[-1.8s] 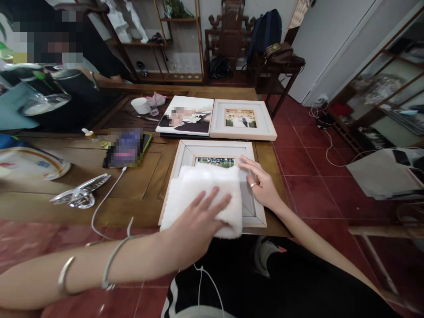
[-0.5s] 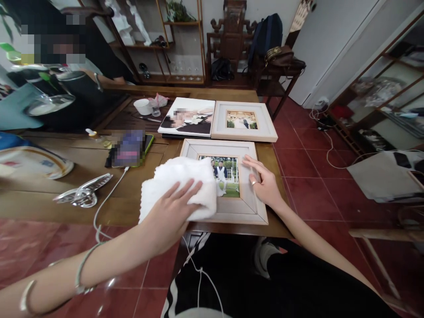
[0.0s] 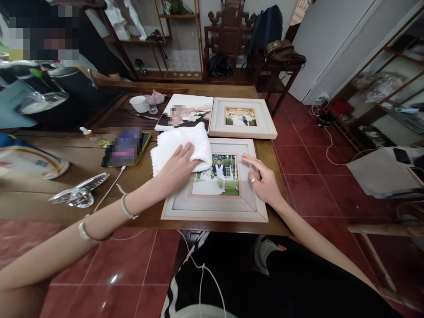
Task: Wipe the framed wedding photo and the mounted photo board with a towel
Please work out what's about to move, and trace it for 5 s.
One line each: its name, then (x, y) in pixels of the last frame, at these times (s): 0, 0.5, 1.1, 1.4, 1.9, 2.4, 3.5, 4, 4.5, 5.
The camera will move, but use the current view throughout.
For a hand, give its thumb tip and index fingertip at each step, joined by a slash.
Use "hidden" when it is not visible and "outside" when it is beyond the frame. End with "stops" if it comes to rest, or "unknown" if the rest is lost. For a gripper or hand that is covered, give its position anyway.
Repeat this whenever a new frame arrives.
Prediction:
white towel: (181, 150) (168, 209) (186, 144) (175, 187) (190, 170) (194, 186) (214, 202) (211, 156) (221, 144) (177, 159)
left hand: (186, 163)/(200, 160) (165, 243)/(190, 232) (194, 160)/(205, 154) (177, 212)/(200, 205) (201, 190)/(212, 180) (200, 207)/(217, 195) (229, 235)/(237, 222) (217, 171)/(233, 165) (222, 156)/(237, 158) (177, 180)/(194, 180)

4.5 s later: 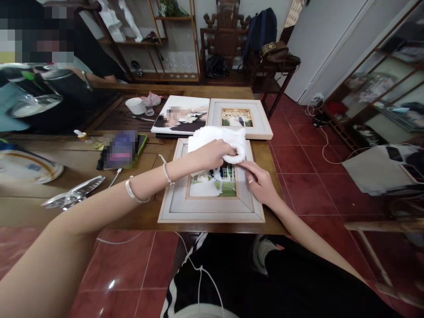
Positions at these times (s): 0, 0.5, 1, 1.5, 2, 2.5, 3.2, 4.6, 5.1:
white towel: (217, 145) (174, 160) (187, 179) (197, 192) (211, 160) (172, 197) (150, 181) (161, 181) (161, 180)
framed wedding photo with garden scene: (213, 178) (213, 178) (213, 178) (213, 178) (213, 178) (213, 178) (206, 178) (248, 109) (237, 110)
left hand: (218, 157)/(234, 159) (174, 182)/(191, 181) (194, 202)/(217, 192) (202, 222)/(225, 208) (223, 182)/(236, 173) (173, 224)/(194, 223) (162, 203)/(176, 199) (167, 205)/(179, 205) (167, 203)/(177, 206)
right hand: (248, 173)/(235, 163) (248, 173)/(235, 162) (248, 173)/(235, 161) (247, 172)/(235, 161) (249, 167)/(241, 155) (245, 172)/(244, 152) (255, 202)/(247, 192) (278, 127)/(281, 122) (264, 122)/(266, 116)

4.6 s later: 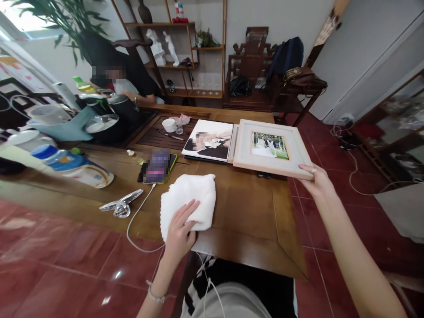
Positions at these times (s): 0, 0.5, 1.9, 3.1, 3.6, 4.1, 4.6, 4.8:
white towel: (188, 206) (188, 205) (194, 212) (194, 212) (194, 212) (196, 203) (195, 202) (195, 206)
framed wedding photo with garden scene: (270, 147) (259, 143) stops
white photo board with couple portrait: (209, 140) (209, 140) hidden (172, 149) (251, 218) (260, 200) (255, 204) (255, 200)
right hand: (298, 166)/(301, 161) (284, 157)/(286, 151) (277, 213)/(274, 199) (287, 221)/(278, 210) (290, 218)/(281, 209) (292, 213)/(293, 197) (286, 215)/(290, 198) (283, 216)/(288, 199)

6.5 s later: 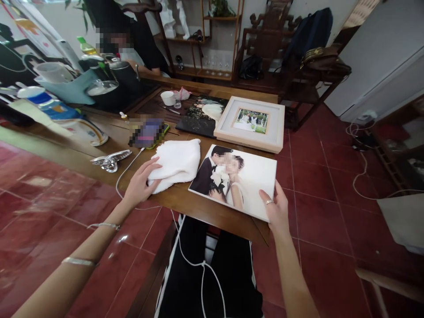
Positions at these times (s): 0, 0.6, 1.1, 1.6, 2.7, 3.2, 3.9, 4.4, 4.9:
white towel: (174, 163) (173, 165) (169, 171) (170, 171) (195, 170) (203, 179) (193, 181) (183, 160) (189, 197)
white photo board with couple portrait: (235, 180) (231, 179) (232, 181) (230, 179) (222, 182) stops
left hand: (160, 178)/(163, 168) (160, 178)/(162, 168) (159, 178)/(161, 167) (161, 178)/(164, 167) (211, 171)/(216, 171) (214, 187)/(225, 183) (207, 196)/(218, 192) (201, 170)/(211, 164) (203, 212)/(212, 207)
right hand: (260, 189)/(271, 174) (256, 189)/(272, 177) (255, 190)/(270, 174) (255, 189)/(267, 174) (248, 192)/(260, 174) (250, 187)/(253, 175) (245, 186)/(246, 173) (240, 187)/(243, 172) (239, 184)/(242, 172)

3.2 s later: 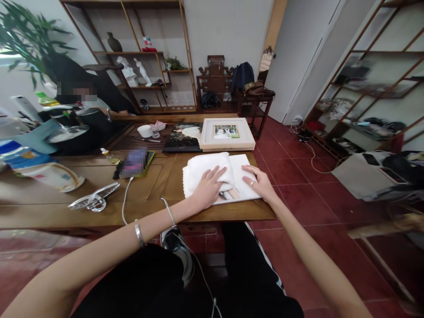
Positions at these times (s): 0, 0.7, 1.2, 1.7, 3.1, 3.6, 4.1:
white towel: (207, 175) (202, 179) (188, 165) (204, 192) (194, 197) (198, 185) (188, 173)
left hand: (215, 189)/(222, 184) (211, 198)/(219, 193) (199, 178)/(206, 172) (213, 212)/(219, 206) (205, 219)/(207, 217) (210, 198)/(213, 196) (198, 187)/(202, 185)
right hand: (244, 177)/(242, 167) (240, 178)/(237, 168) (236, 180)/(234, 168) stops

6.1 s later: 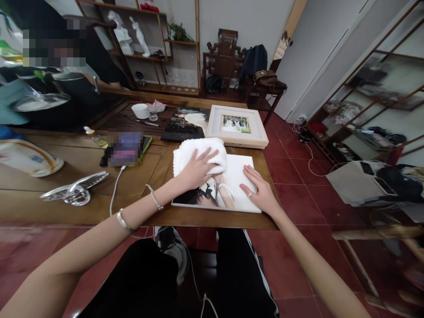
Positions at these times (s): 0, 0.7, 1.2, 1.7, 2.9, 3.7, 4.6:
white towel: (199, 159) (201, 175) (201, 180) (211, 161) (185, 185) (186, 167) (231, 158)
left hand: (212, 174)/(219, 168) (208, 196)/(219, 190) (217, 202)/(223, 196) (228, 177)/(232, 168) (195, 207)/(201, 205) (201, 186)/(207, 180) (242, 162)/(242, 166)

